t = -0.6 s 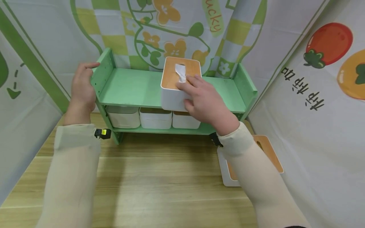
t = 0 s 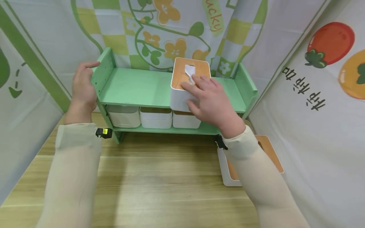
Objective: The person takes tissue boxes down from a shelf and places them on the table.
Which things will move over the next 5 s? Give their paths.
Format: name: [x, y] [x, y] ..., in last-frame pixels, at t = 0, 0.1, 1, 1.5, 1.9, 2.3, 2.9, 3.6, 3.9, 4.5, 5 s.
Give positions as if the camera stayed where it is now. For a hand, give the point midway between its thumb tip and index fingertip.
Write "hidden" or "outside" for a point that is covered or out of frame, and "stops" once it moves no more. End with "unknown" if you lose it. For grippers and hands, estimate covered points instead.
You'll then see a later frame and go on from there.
white tissue box with wooden lid and tissue sticking out: [189, 84] [189, 84] [199, 87] [202, 91] [203, 91] [204, 91] [204, 92] [206, 95] [205, 96] [201, 100] [200, 110]
right hand: [181, 93] [180, 93] [194, 97] [195, 100] [217, 95] [219, 104] [213, 97] [216, 96] [216, 98] [209, 105] [208, 115]

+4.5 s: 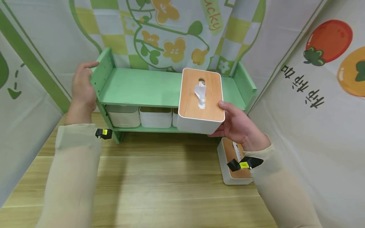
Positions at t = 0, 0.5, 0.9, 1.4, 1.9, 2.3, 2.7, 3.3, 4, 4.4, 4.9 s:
white tissue box with wooden lid and tissue sticking out: [201, 99] [199, 109] [196, 124] [193, 145] [192, 156] [191, 160] [190, 162] [183, 163] [191, 163] stops
right hand: [208, 104] [207, 114] [204, 130] [200, 153] [200, 162] [199, 165] [197, 167] [189, 167] [195, 166] [197, 158] [178, 165]

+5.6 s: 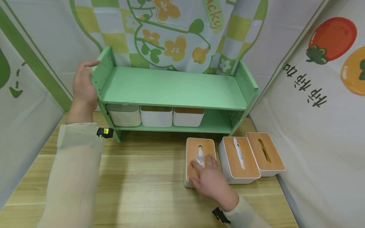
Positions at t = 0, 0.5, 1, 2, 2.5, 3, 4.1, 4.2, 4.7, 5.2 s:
white tissue box with wooden lid and tissue sticking out: [200, 162] [203, 162] [207, 161] [211, 161] stops
right hand: [185, 168] [186, 170] [191, 168] [196, 168] [196, 168] [196, 168] [243, 114] [245, 109] [250, 87] [249, 75]

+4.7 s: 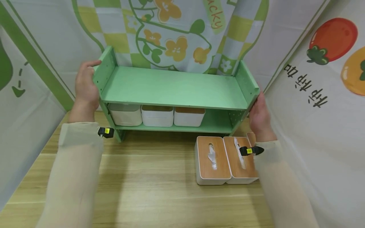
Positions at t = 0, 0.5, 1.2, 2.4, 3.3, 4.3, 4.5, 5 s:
left hand: [92, 66] [92, 66] [91, 65] [165, 122] [194, 118] [198, 120] [198, 118] [201, 122]
right hand: [250, 87] [249, 75] [248, 78] stops

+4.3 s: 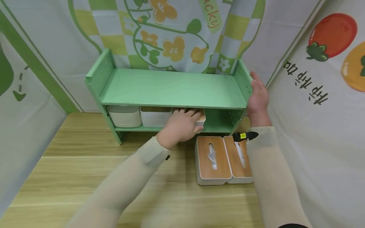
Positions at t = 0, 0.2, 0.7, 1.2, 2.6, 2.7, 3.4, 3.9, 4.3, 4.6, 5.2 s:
white tissue box with wooden lid and open slot: [190, 119] [190, 120] [190, 123] [191, 124] [191, 125] [191, 126] [191, 126] [191, 127] [190, 127] [190, 128] [190, 131]
left hand: [197, 120] [197, 118] [199, 122] [199, 124] [173, 126] [172, 126] [173, 124] [174, 124] [175, 124] [175, 126] [174, 131]

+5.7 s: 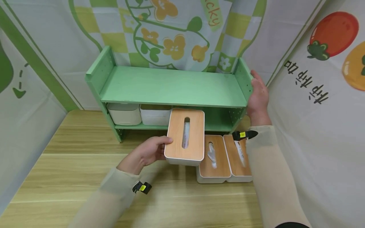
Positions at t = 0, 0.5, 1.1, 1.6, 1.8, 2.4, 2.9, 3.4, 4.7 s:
white tissue box with wooden lid and open slot: [185, 136] [177, 144] [165, 153] [163, 157] [163, 158] [160, 159] [160, 158] [168, 158] [181, 158]
left hand: [170, 140] [162, 149] [151, 156] [150, 160] [150, 162] [148, 163] [147, 163] [155, 162] [167, 161]

